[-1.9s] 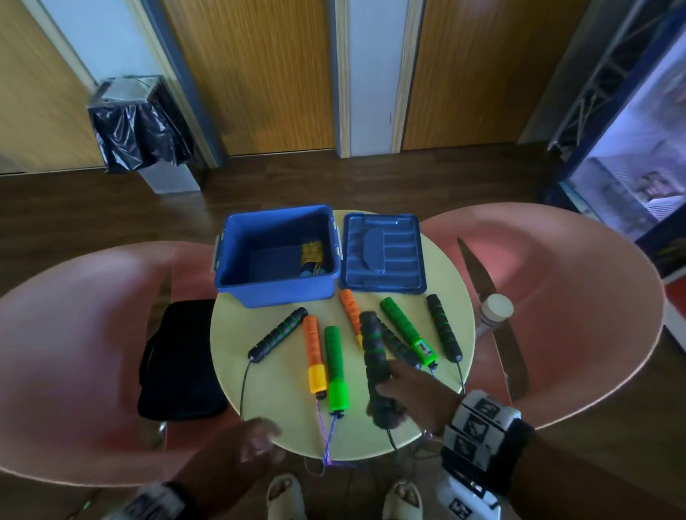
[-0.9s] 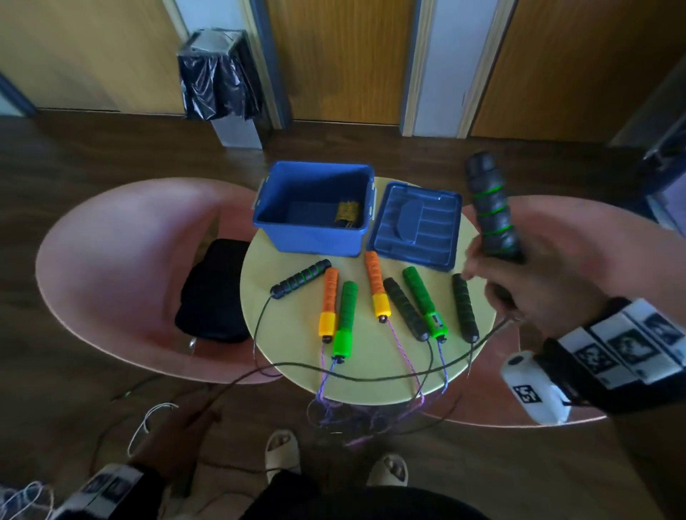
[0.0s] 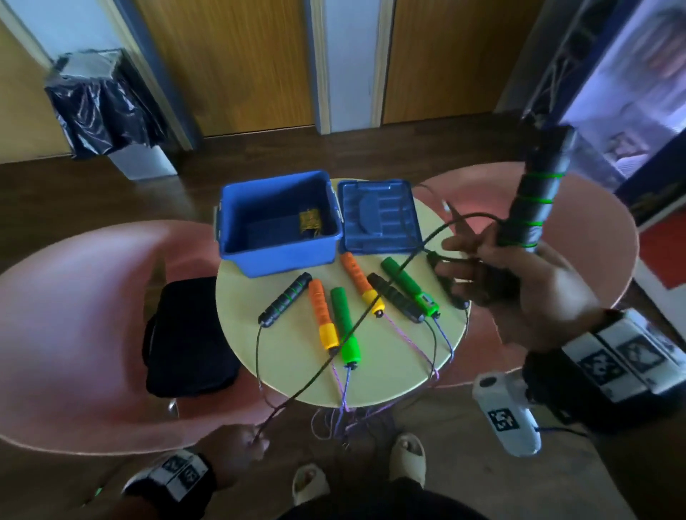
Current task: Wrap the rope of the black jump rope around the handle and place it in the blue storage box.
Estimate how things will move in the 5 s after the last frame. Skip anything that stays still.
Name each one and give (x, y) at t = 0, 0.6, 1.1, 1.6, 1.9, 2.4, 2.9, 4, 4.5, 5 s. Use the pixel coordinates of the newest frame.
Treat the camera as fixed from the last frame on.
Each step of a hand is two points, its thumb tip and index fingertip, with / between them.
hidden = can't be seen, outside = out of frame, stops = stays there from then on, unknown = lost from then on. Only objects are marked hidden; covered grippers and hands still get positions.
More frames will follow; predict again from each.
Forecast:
black jump rope with green-striped handles: (528, 214) (383, 344) (568, 209) (683, 213) outside (629, 317) outside outside (618, 304) (596, 330)
left hand: (269, 439)/(252, 462) (358, 327)/(353, 352) (435, 418)/(429, 430) (498, 406)/(485, 382) (456, 366)/(452, 381) (532, 297)/(550, 320) (538, 386)/(530, 355) (501, 334)/(485, 347) (479, 303)/(466, 286) (460, 300)/(456, 296)
right hand: (476, 256)/(483, 251) (371, 404)/(369, 379) (533, 278)/(546, 264) outside/(660, 258) outside (570, 359)/(605, 363) outside (659, 334)/(680, 353) (617, 337)/(641, 353) (609, 366)/(635, 379)

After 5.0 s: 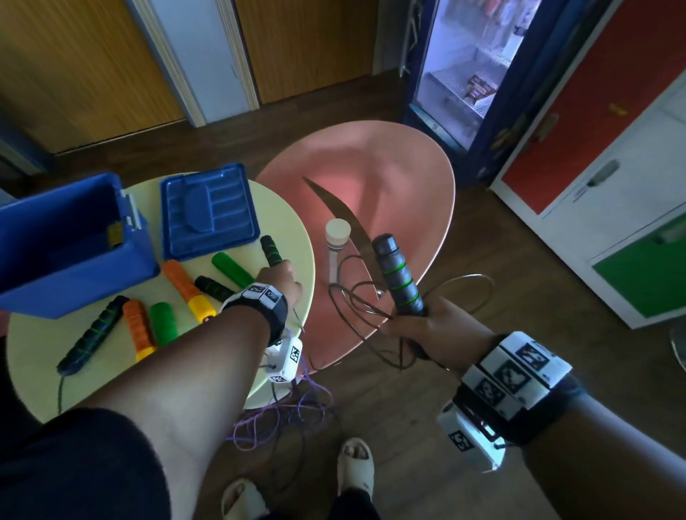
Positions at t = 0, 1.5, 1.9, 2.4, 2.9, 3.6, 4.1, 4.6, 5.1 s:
black jump rope with green-striped handles: (400, 284) (118, 336) (97, 395) (34, 354) outside outside outside (9, 187) outside
left hand: (293, 283)/(291, 280) (132, 394)/(104, 344) (73, 439)/(95, 337) outside outside outside outside (8, 242)/(18, 197) (2, 287)/outside
right hand: (381, 326)/(402, 334) (112, 373)/(178, 398) (133, 409)/(63, 333) (65, 356)/(77, 325) outside outside outside outside (6, 321)/outside

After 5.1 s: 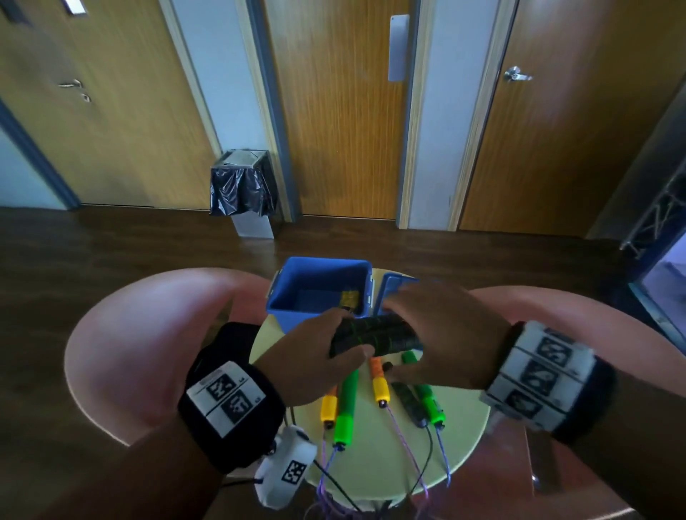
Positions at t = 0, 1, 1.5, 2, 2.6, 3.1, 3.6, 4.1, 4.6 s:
black jump rope with green-striped handles: (375, 336) (423, 319) (413, 357) (405, 335) (399, 328) (411, 303) (411, 292) (433, 318) (459, 320)
left hand: (372, 346)/(361, 326) (395, 294)/(399, 317) (387, 346)/(380, 339) (394, 313)/(388, 329) (382, 321)/(390, 330) (389, 302)/(393, 324) (402, 305)/(415, 320) (411, 304)/(400, 334) (424, 291)/(412, 318)
right hand: (382, 374)/(384, 324) (406, 338)/(399, 329) (435, 392)/(427, 378) (421, 347)/(422, 332) (419, 326)/(421, 310) (431, 317)/(434, 308) (428, 308)/(434, 301) (426, 350)/(426, 349) (450, 325)/(427, 321)

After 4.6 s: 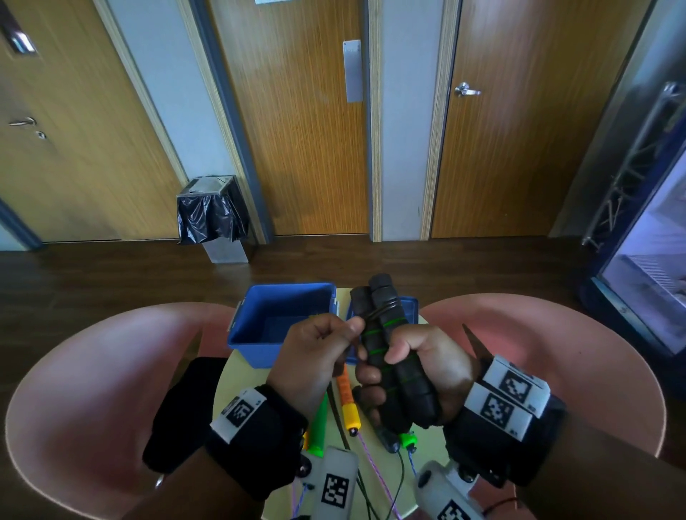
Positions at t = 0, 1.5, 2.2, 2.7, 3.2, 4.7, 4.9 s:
black jump rope with green-striped handles: (392, 352) (365, 356) (384, 348) (393, 347) (380, 363) (379, 354) (381, 351)
left hand: (361, 323)/(348, 353) (350, 318)/(343, 301) (342, 332)/(308, 358) (341, 341)/(310, 377) (339, 334)/(328, 364) (343, 319)/(350, 315) (349, 317)/(360, 333)
right hand: (380, 360)/(361, 357) (357, 403)/(342, 383) (380, 391)/(385, 373) (391, 382)/(399, 366) (382, 410)/(351, 388) (380, 388)/(345, 369) (387, 388)/(350, 368)

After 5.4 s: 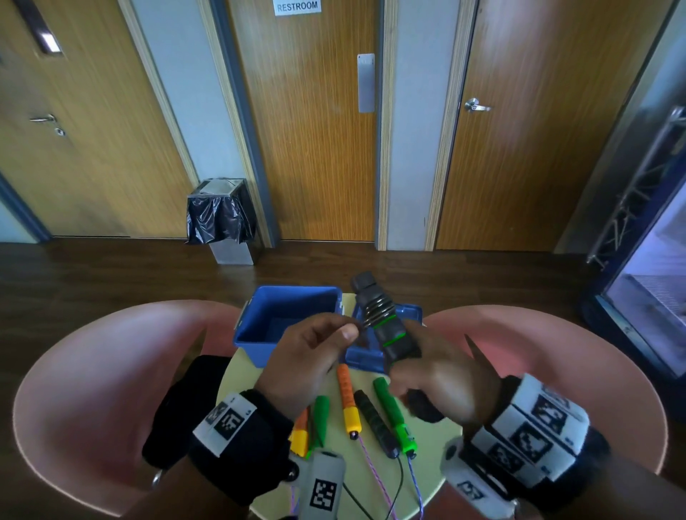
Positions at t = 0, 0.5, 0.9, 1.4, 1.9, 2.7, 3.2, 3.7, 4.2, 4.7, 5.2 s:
black jump rope with green-striped handles: (394, 339) (406, 326) (418, 320) (412, 334) (389, 337) (391, 326) (401, 333) (419, 333) (404, 329) (384, 316) (408, 322)
left hand: (358, 324)/(363, 339) (345, 327)/(329, 369) (356, 345)/(340, 387) (351, 343)/(343, 385) (341, 350)/(340, 389) (326, 355)/(333, 387) (350, 320)/(354, 353) (378, 306)/(366, 339) (376, 297)/(386, 310) (371, 306)/(372, 303) (365, 306)/(365, 328)
right hand: (381, 391)/(383, 362) (418, 354)/(427, 325) (420, 353)/(429, 324) (410, 384)/(413, 353) (399, 389)/(388, 310) (394, 372)/(383, 316) (406, 375)/(387, 305) (422, 353)/(379, 311) (409, 333)/(367, 335) (367, 353)/(375, 326) (404, 333)/(360, 322)

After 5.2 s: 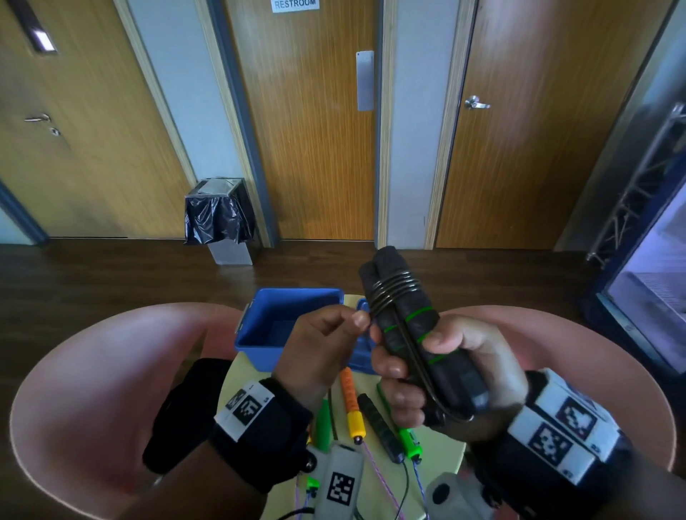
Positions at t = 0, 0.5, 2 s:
black jump rope with green-striped handles: (419, 332) (443, 340) (422, 332)
left hand: (373, 315)/(373, 337) (369, 298)/(338, 324) (381, 294)/(397, 296)
right hand: (419, 347)/(370, 334) (436, 343)/(390, 331) (412, 330)/(357, 352)

